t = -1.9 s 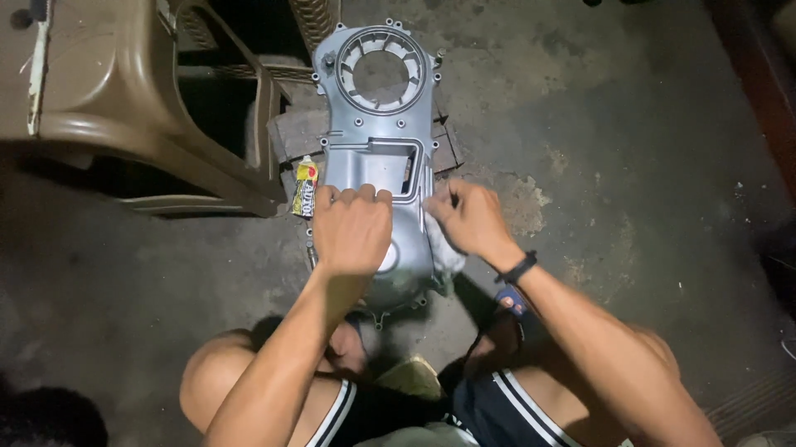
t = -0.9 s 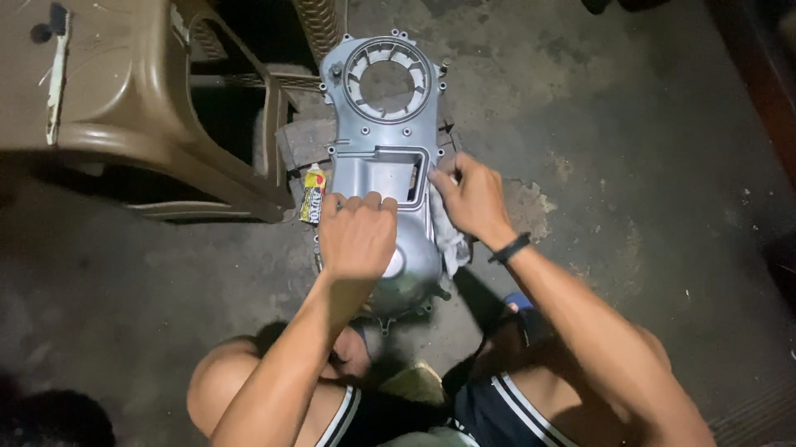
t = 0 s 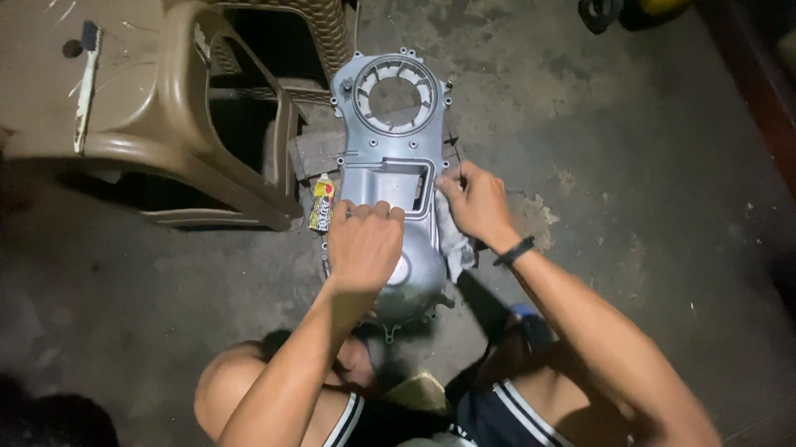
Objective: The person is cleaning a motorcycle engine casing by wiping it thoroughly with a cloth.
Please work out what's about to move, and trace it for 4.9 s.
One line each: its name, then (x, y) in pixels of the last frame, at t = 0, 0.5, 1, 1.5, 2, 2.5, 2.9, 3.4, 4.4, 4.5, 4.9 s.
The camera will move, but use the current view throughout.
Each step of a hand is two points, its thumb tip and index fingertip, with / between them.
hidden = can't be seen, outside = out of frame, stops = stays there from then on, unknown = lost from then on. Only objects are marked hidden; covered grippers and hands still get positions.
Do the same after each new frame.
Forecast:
stained white cloth: (455, 243) (456, 266) (456, 273) (480, 252) (476, 253) (459, 236) (454, 241) (453, 252) (456, 236) stops
right hand: (440, 184)/(448, 186) (444, 215)/(453, 220) (441, 232)/(449, 234) (500, 211)/(488, 194) (471, 204)/(470, 196) (449, 184)/(453, 182) (440, 204)/(450, 197) (444, 209)/(454, 210) (447, 179)/(450, 181) (447, 191)/(449, 192) (441, 184)/(446, 185)

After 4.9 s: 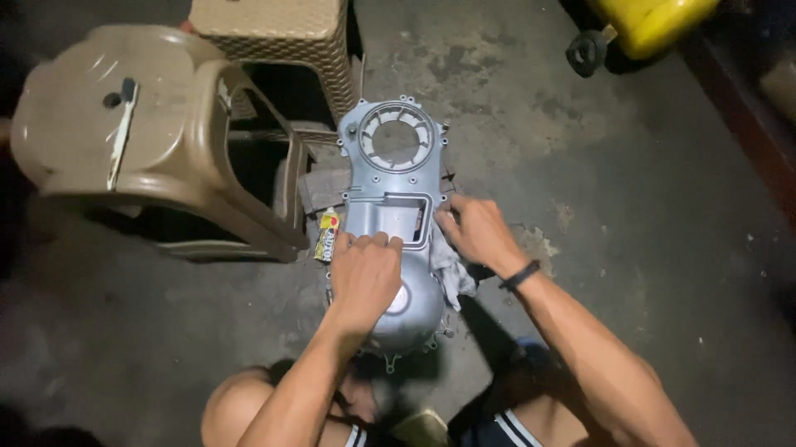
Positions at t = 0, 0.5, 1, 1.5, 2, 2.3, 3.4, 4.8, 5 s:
stained white cloth: (451, 268) (453, 254) (452, 258) (447, 261) (447, 271) (445, 275) (452, 299) (451, 307) (450, 306)
right hand: (443, 218)/(447, 218) (444, 200)/(448, 200) (444, 204)/(452, 204) (442, 208)/(444, 207) (438, 219)/(447, 220) (441, 229)/(445, 229) (441, 276)/(455, 272) stops

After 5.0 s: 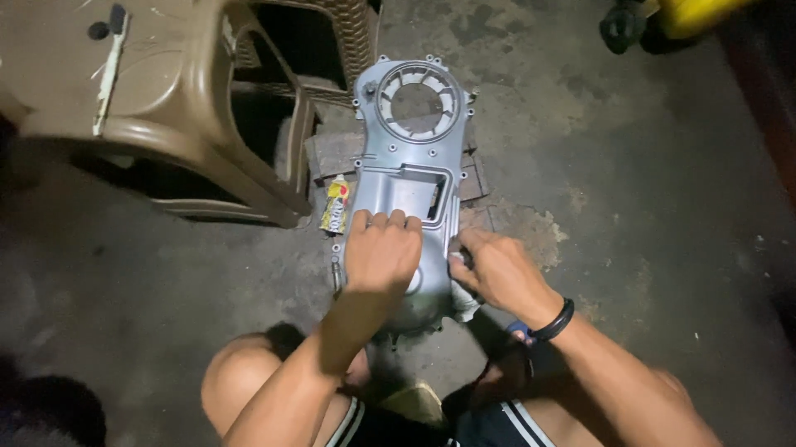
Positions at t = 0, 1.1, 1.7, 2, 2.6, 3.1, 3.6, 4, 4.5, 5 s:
stained white cloth: (463, 296) (470, 241) (468, 250) (466, 288) (471, 275) (464, 279) (465, 283) (461, 279) (462, 296) (466, 247)
right hand: (450, 266)/(468, 261) (465, 185)/(479, 188) (466, 210)/(465, 209) (463, 262)/(462, 253) (473, 244)/(469, 233) (463, 240)/(468, 237) (460, 248)/(471, 245) (456, 235)/(464, 232) (453, 253)/(466, 257) (461, 193)/(472, 192)

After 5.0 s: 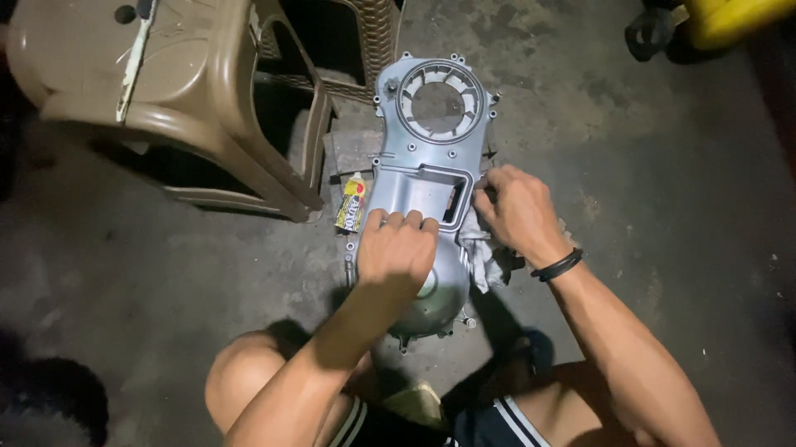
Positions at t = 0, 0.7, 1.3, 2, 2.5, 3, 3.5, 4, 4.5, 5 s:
stained white cloth: (479, 251) (481, 269) (478, 265) (478, 268) (475, 258) (477, 259) (476, 290) (477, 243) (518, 253) (545, 272)
left hand: (421, 233)/(425, 228) (423, 228)/(427, 231) (423, 217)/(430, 231) (427, 225)/(429, 231) (425, 235)/(426, 232) (423, 238)/(424, 233) (422, 218)/(427, 238) (418, 237)/(416, 243) (431, 236)/(419, 233) (524, 258)/(524, 251)
right hand: (476, 196)/(488, 195) (482, 238)/(481, 223) (476, 221)/(485, 221) (485, 226)/(487, 228) (484, 207)/(487, 210) (483, 207)/(481, 204) (473, 250)/(477, 249) (487, 184)/(487, 179) (553, 214)/(546, 198) (575, 229)/(570, 215)

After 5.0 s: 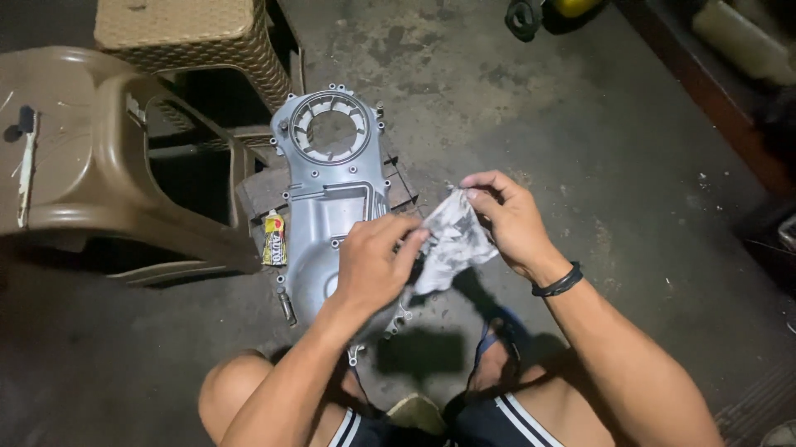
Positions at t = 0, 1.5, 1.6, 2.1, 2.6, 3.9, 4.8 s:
stained white cloth: (453, 241) (447, 215) (472, 214) (568, 178) (530, 219) (451, 229) (403, 205)
left hand: (425, 235)/(424, 228) (379, 178)/(384, 187) (376, 177)/(382, 189) (390, 189)/(396, 201) (486, 248)/(483, 208) (427, 218)/(424, 214) (339, 242)/(340, 235)
right hand: (469, 196)/(463, 186) (517, 199)/(516, 202) (560, 179)/(554, 194) (720, 136)/(688, 132) (548, 180)/(535, 186) (445, 234)/(442, 215) (400, 208)/(402, 198)

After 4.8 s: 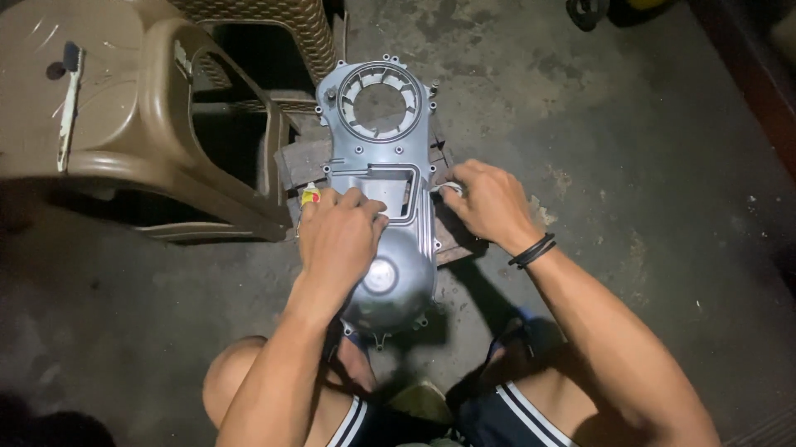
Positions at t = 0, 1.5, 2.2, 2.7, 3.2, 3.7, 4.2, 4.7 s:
stained white cloth: (451, 190) (449, 200) (448, 213) (465, 262) (449, 230) (446, 233) (442, 216) (466, 222)
left hand: (382, 220)/(382, 212) (389, 227)/(384, 207) (380, 227)/(378, 231) (381, 228)/(378, 232) (379, 224)/(376, 234) (378, 225)/(376, 232) (373, 230)/(374, 232) (372, 229)/(366, 230)
right hand: (448, 192)/(450, 183) (438, 199)/(442, 203) (439, 211)/(441, 214) (440, 268)/(443, 268) (438, 229)/(438, 223) (439, 236)/(443, 233) (434, 203)/(440, 204) (456, 182)/(459, 176)

